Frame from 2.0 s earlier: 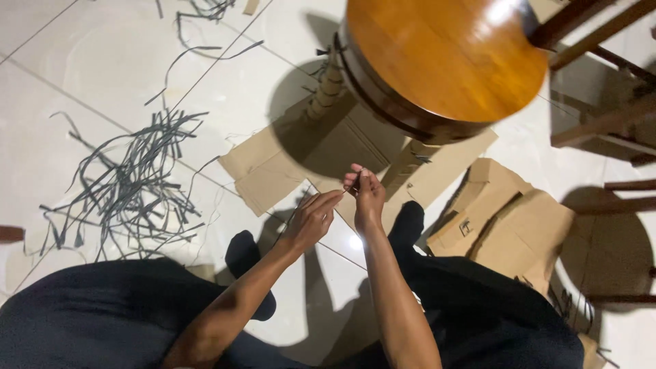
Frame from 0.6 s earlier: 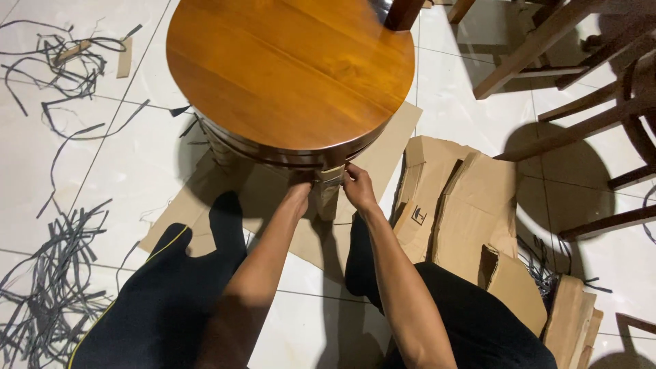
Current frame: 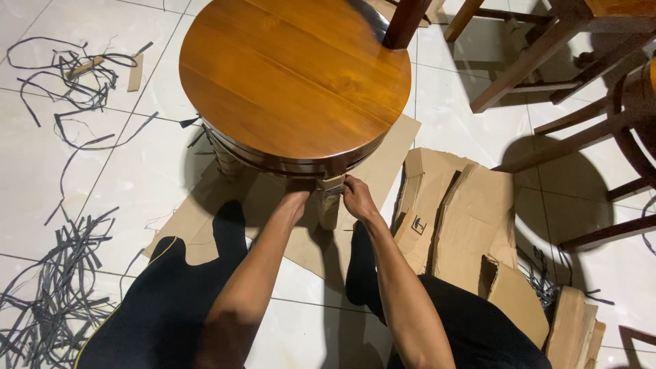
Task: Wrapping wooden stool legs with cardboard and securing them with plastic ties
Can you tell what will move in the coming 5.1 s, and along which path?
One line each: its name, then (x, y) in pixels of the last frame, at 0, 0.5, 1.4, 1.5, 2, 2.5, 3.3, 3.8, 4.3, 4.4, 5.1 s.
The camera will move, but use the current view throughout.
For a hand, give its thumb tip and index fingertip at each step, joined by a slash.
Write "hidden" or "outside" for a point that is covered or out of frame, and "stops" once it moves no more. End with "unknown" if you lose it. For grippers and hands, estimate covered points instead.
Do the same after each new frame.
black plastic tie: (332, 190) (329, 192) (317, 221) (316, 222) (319, 220) (324, 223) (320, 219) (320, 215) (317, 216) (320, 218) (328, 216)
left hand: (320, 167)/(304, 173) (304, 192)/(287, 197) (303, 228)/(310, 224) (303, 230)/(310, 225) (306, 232)/(312, 226) (319, 235)/(324, 230) (310, 229)/(315, 219) (316, 216)/(316, 213) (294, 208)/(292, 205) (299, 208)/(309, 200) (318, 212)/(316, 216)
right hand: (344, 187)/(335, 185) (349, 187)/(340, 187) (328, 223)/(326, 223) (327, 224)/(325, 223) (331, 220)/(330, 216) (326, 223)/(322, 214) (326, 220)/(318, 214) (323, 220)/(318, 218) (324, 218)/(321, 217) (324, 219)/(320, 217) (328, 218)/(327, 216)

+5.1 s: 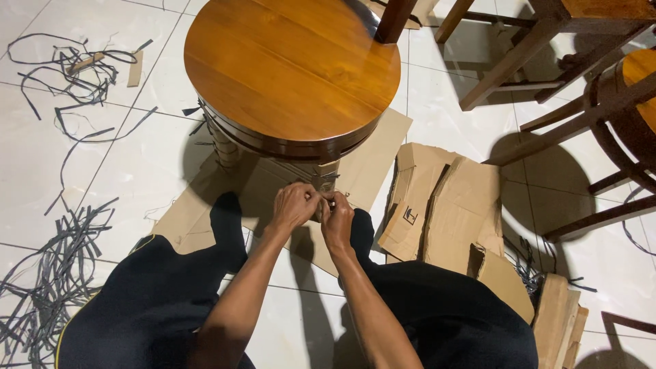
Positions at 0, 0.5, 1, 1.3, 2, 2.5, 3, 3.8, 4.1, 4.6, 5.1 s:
left hand: (315, 195)/(314, 199) (313, 191)/(315, 189) (288, 184)/(278, 179) (302, 183)/(306, 186) (320, 193)/(316, 194) (310, 194)/(310, 197) (306, 188)/(304, 195) (312, 187)/(311, 189) (314, 187)/(309, 187) (312, 185)/(307, 185) (314, 187)/(311, 189)
right hand: (325, 199)/(324, 197) (325, 198)/(323, 198) (343, 190)/(342, 193) (345, 187)/(345, 190) (330, 189)/(327, 192) (324, 198)/(319, 197) (329, 193)/(327, 188) stops

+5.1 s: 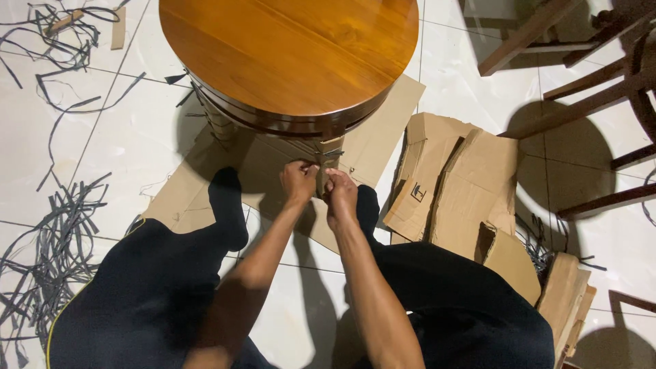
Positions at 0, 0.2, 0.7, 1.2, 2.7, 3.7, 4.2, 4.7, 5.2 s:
left hand: (315, 168)/(311, 169) (317, 171)/(316, 169) (323, 168)/(318, 164) (324, 166)/(316, 163) (315, 173)/(318, 165) (320, 171)/(319, 165) (311, 167)/(311, 163) (306, 165)/(308, 168) (299, 233)/(311, 223)
right hand: (331, 175)/(328, 170) (326, 176)/(323, 173) (322, 178)/(317, 177) (325, 174)/(326, 168) (325, 172)/(318, 168) (326, 167)/(322, 166) (341, 166)/(335, 168) (347, 171)/(342, 173) (311, 241)/(312, 243)

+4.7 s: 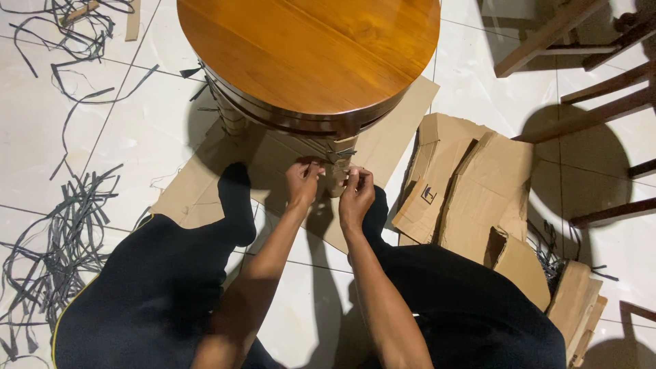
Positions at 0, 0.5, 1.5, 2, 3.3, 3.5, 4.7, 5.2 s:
black plastic tie: hidden hidden (126, 244) (125, 241) (355, 203) (367, 186) (348, 179) (348, 177)
left hand: (315, 162)/(318, 166) (306, 230)/(318, 221) (153, 264)/(139, 258) (148, 249)/(133, 245) (318, 187)/(315, 172) (327, 179)/(314, 160) (330, 170)/(324, 170) (331, 173)/(322, 174)
right hand: (358, 170)/(352, 173) (317, 239)/(318, 241) (178, 273)/(174, 268) (189, 263)/(183, 260) (352, 209)/(351, 208) (369, 200)/(362, 196) (357, 179)/(340, 170) (358, 178)/(343, 170)

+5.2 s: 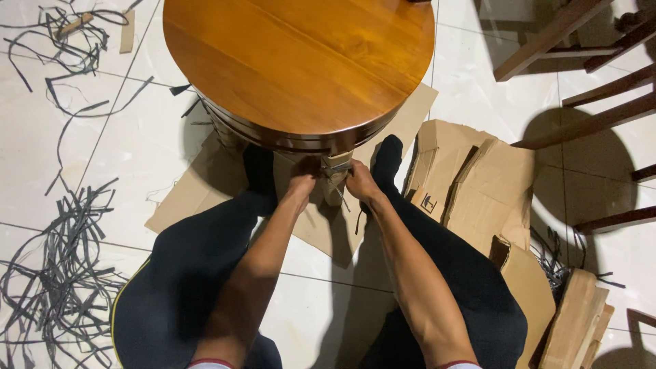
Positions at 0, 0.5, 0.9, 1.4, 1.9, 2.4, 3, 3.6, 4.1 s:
black plastic tie: (338, 172) (339, 171) (332, 178) (330, 185) (332, 188) (334, 185) (337, 181) (333, 172) (332, 179)
left hand: (322, 168)/(314, 170) (310, 176)/(306, 174) (308, 172)/(314, 172) (332, 184)/(334, 181) (318, 185)/(319, 187) (323, 185)/(323, 185) (312, 173)/(324, 176) (332, 173)/(330, 179) (325, 184)/(327, 182)
right hand: (348, 173)/(333, 165) (349, 170)/(341, 160) (349, 173)/(344, 174) (332, 183)/(331, 183) (334, 176)/(333, 177) (340, 179)/(343, 176) (344, 176)/(344, 184) (337, 172)/(338, 178) (332, 179)/(336, 178)

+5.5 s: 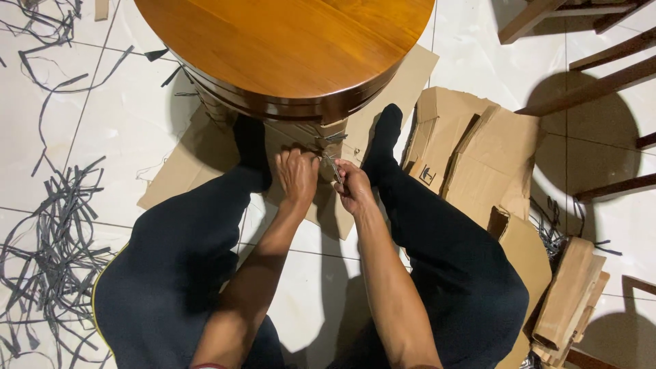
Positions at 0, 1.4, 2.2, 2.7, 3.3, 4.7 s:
black plastic tie: (327, 160) (333, 157) (329, 157) (331, 160) (338, 170) (338, 170)
left hand: (317, 160)/(311, 159) (327, 158)/(327, 162) (322, 163)/(324, 161) (308, 155)/(307, 155) (300, 245)/(305, 248) (312, 118)/(289, 54)
right hand: (341, 163)/(337, 159) (334, 164)/(331, 165) (334, 159)/(329, 158) (345, 164)/(339, 165) (310, 231)/(307, 230) (363, 103)/(403, 42)

